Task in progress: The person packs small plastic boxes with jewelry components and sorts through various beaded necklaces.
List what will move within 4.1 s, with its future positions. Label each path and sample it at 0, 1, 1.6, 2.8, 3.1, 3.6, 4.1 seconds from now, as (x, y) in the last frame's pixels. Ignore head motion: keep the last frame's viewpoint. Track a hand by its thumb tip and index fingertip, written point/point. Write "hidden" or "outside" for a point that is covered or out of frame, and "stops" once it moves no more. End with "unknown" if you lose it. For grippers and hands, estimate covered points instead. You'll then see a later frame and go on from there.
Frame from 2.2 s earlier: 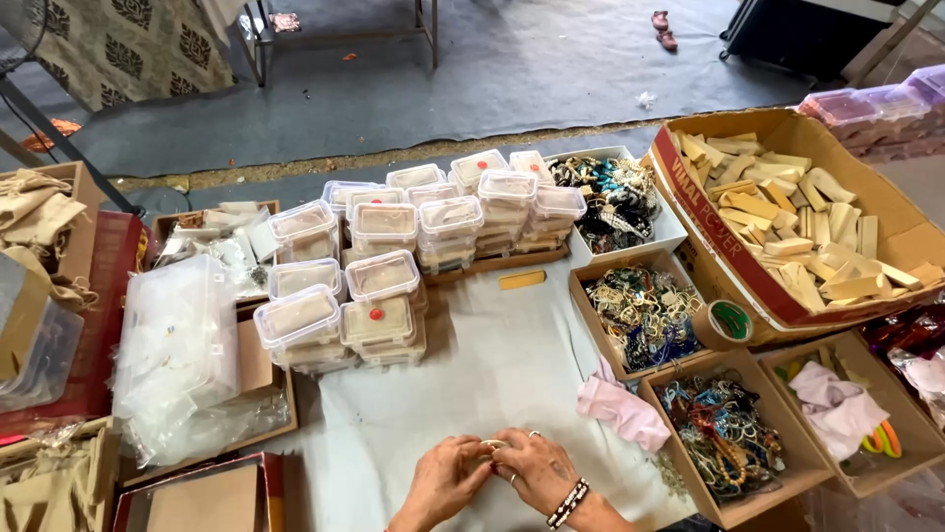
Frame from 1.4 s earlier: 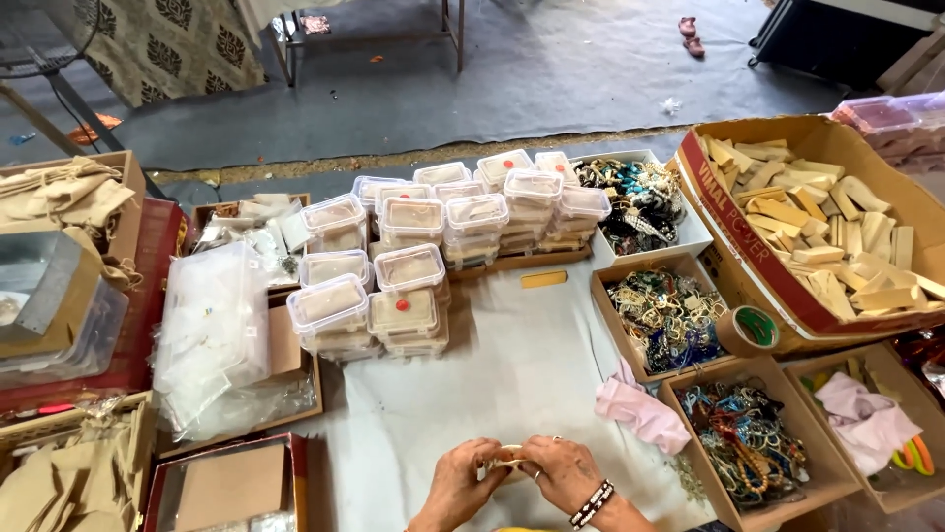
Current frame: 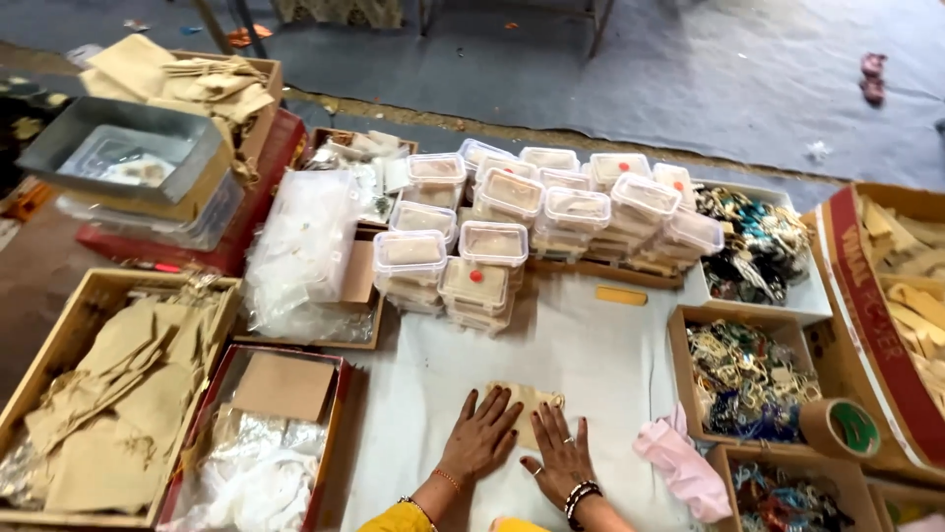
beige drawstring pouch: (524, 412) (530, 402) (530, 402) (502, 409) (569, 434) (596, 439) (596, 439)
clear plastic box with red sticker: hidden hidden outside hidden (433, 430) (546, 452) (521, 444)
left hand: (514, 433)/(519, 402) outside/(365, 527) outside unknown
right hand: (523, 461)/(536, 412) (559, 449)/(552, 406) (557, 441)/(553, 402) (514, 436)/(506, 419) (581, 455)/(575, 447) (584, 473)/(591, 423) (554, 438)/(544, 431)

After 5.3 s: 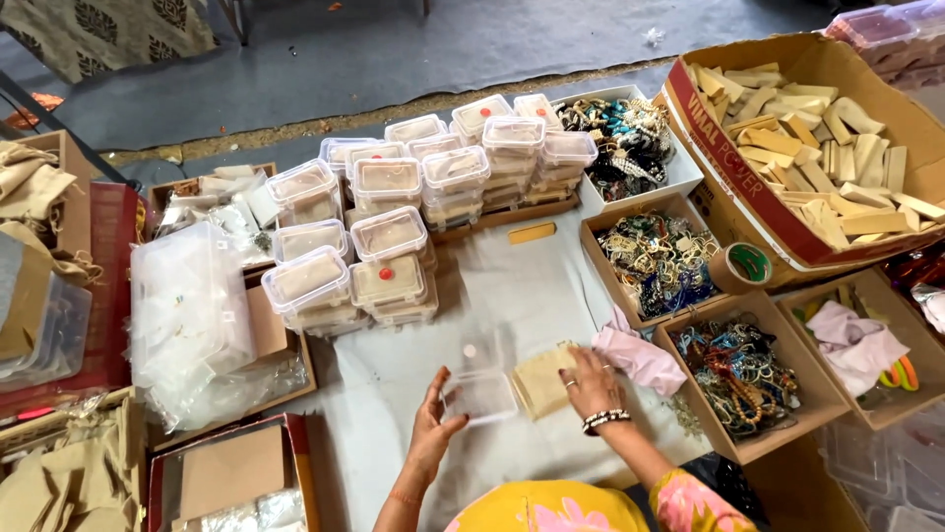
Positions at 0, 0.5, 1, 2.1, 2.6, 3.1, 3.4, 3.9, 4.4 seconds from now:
beige drawstring pouch: (546, 380) (544, 393) (494, 380) (505, 353) (480, 384) (488, 384) (488, 398) (489, 388) (500, 417)
clear plastic box with red sticker: (478, 393) (475, 381) (470, 366) (474, 381) (469, 363) stops
left hand: (465, 420)/(448, 369) (469, 418)/(442, 364) (475, 420)/(448, 367) (453, 402)/(448, 368) (458, 390)/(453, 375) (464, 393)/(449, 385) (474, 408)/(460, 383) (487, 429)/(477, 392) (494, 415)/(498, 396)
right hand: (562, 375)/(570, 349) (563, 385)/(572, 374) (513, 375)/(519, 357) (523, 353)/(523, 343) (504, 370)/(505, 355) (507, 367)/(509, 348) (507, 390)/(503, 378) (506, 408)/(503, 394) (512, 381)/(503, 362)

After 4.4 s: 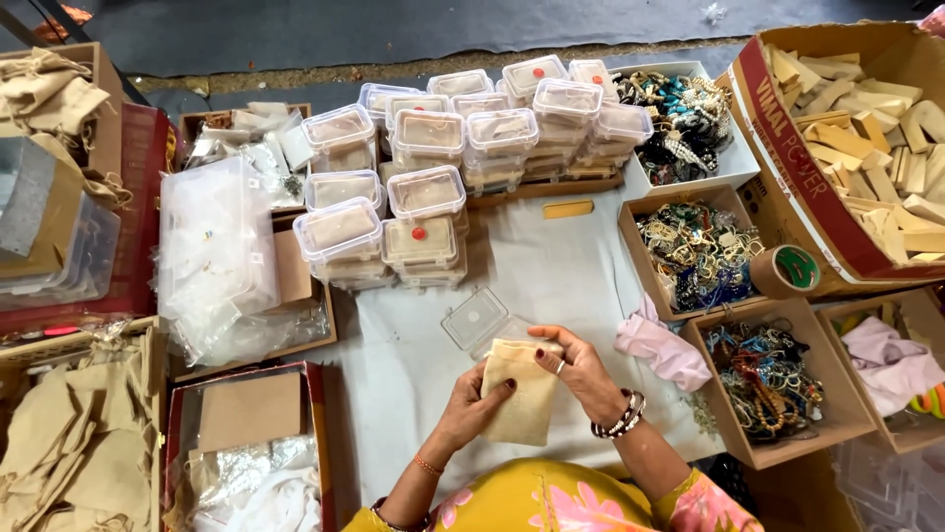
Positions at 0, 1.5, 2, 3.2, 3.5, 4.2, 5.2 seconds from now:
beige drawstring pouch: (520, 390) (528, 394) (528, 394) (533, 400) (527, 399) (512, 374) (511, 351)
left hand: (513, 387)/(519, 369) (66, 348)/(122, 282) (69, 380)/(103, 336) (520, 413)/(513, 364) (512, 385)/(521, 368) (482, 362)/(489, 357) (481, 356)/(464, 327)
right hand: (537, 356)/(529, 336) outside/(884, 184) (878, 245)/(833, 225) (554, 403)/(551, 387) (548, 378)/(539, 361) (534, 390)/(518, 357) (527, 360)/(520, 340)

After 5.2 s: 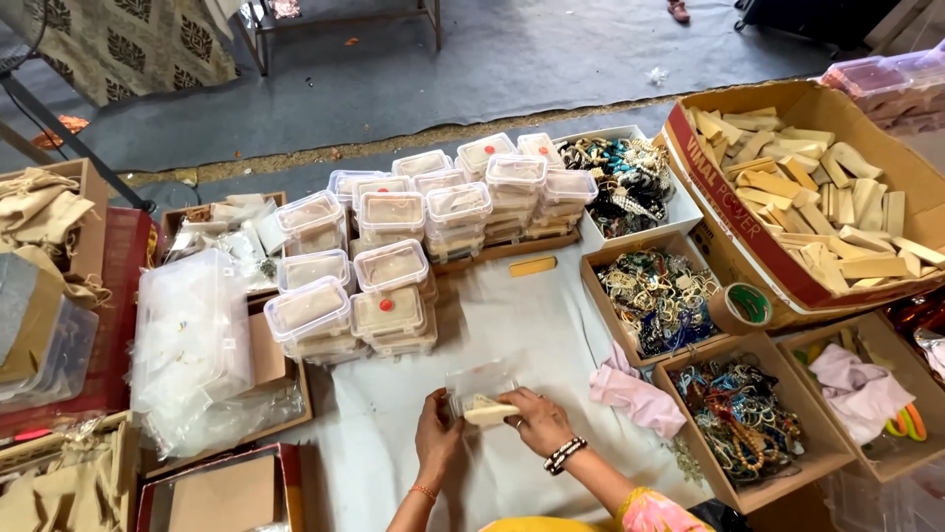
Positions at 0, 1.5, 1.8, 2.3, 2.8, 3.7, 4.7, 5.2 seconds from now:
beige drawstring pouch: (490, 411) (493, 426) (498, 428) stops
clear plastic box with red sticker: (481, 396) (492, 421) (498, 421) (495, 425) (493, 425) (497, 429) stops
left hand: (463, 419)/(443, 390) (480, 429)/(462, 409) (478, 430)/(461, 413) (475, 424)/(462, 413) (479, 414)/(467, 411) (471, 426)/(473, 412) (470, 435)/(466, 413) (487, 464)/(478, 420)
right hand: (508, 419)/(499, 399) (510, 424)/(511, 407) (517, 446)/(515, 432) (511, 442)/(510, 418) (505, 450)/(506, 418) (505, 453)/(506, 422) (512, 453)/(513, 427) (530, 445)/(513, 410)

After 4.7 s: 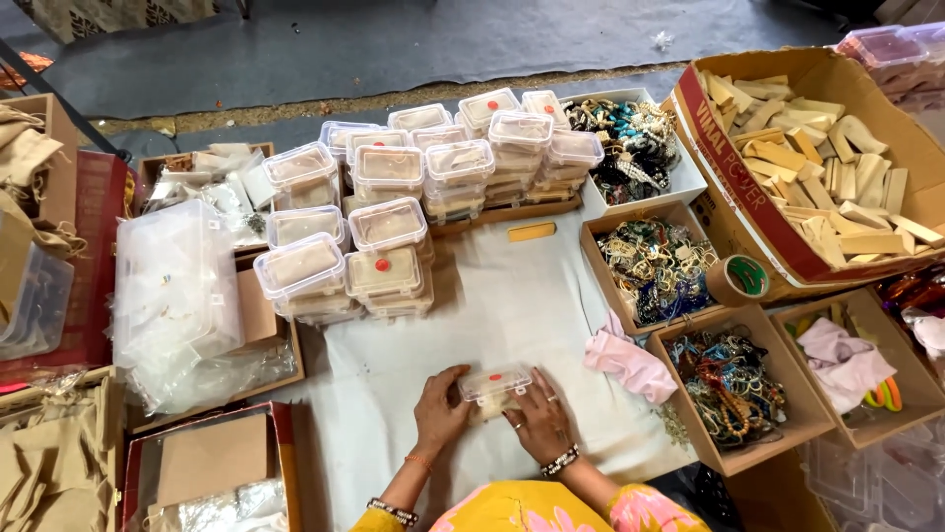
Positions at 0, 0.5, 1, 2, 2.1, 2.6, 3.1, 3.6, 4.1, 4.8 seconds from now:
beige drawstring pouch: (495, 400) (492, 395) (495, 393) (496, 418) (496, 420) (492, 424) (496, 425) (498, 421) (500, 423) (498, 374)
clear plastic box with red sticker: (495, 393) (492, 393) (494, 387) (496, 413) (496, 416) (492, 420) (497, 420) (499, 417) (500, 419) (498, 370)
left hand: (467, 395)/(464, 373) (483, 423)/(477, 380) (476, 381)/(475, 371) (473, 400)/(479, 385) (471, 402)/(477, 388) (463, 406)/(470, 391) (476, 415)/(482, 396) (482, 410)/(486, 396) (479, 409)/(486, 400) (484, 399)/(482, 370)
right hand: (508, 414)/(510, 389) (526, 406)/(511, 372) (510, 398)/(512, 367) (512, 412)/(507, 382) (511, 413)/(506, 384) (506, 422)/(507, 383) (511, 420)/(507, 384) (515, 414)/(510, 384) (515, 411)/(511, 384) (524, 394)/(520, 363)

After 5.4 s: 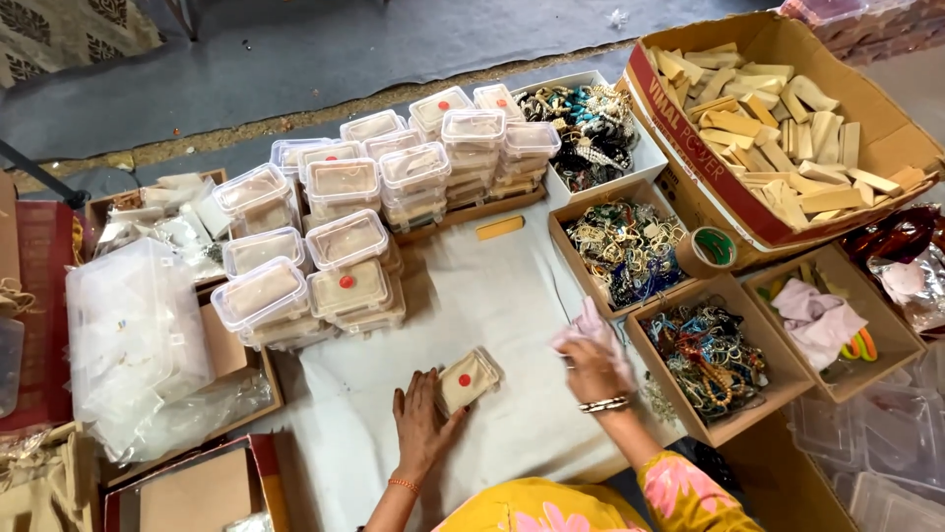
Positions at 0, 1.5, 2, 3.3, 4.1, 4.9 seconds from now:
pink wiping cloth: (591, 334) (468, 376) (477, 334) (511, 382) (475, 354) (457, 352)
right hand: (570, 361)/(560, 350) (462, 412)/(453, 396) (491, 359)/(490, 346) (506, 362)/(507, 352) (476, 353)/(474, 342) (469, 360)/(465, 339)

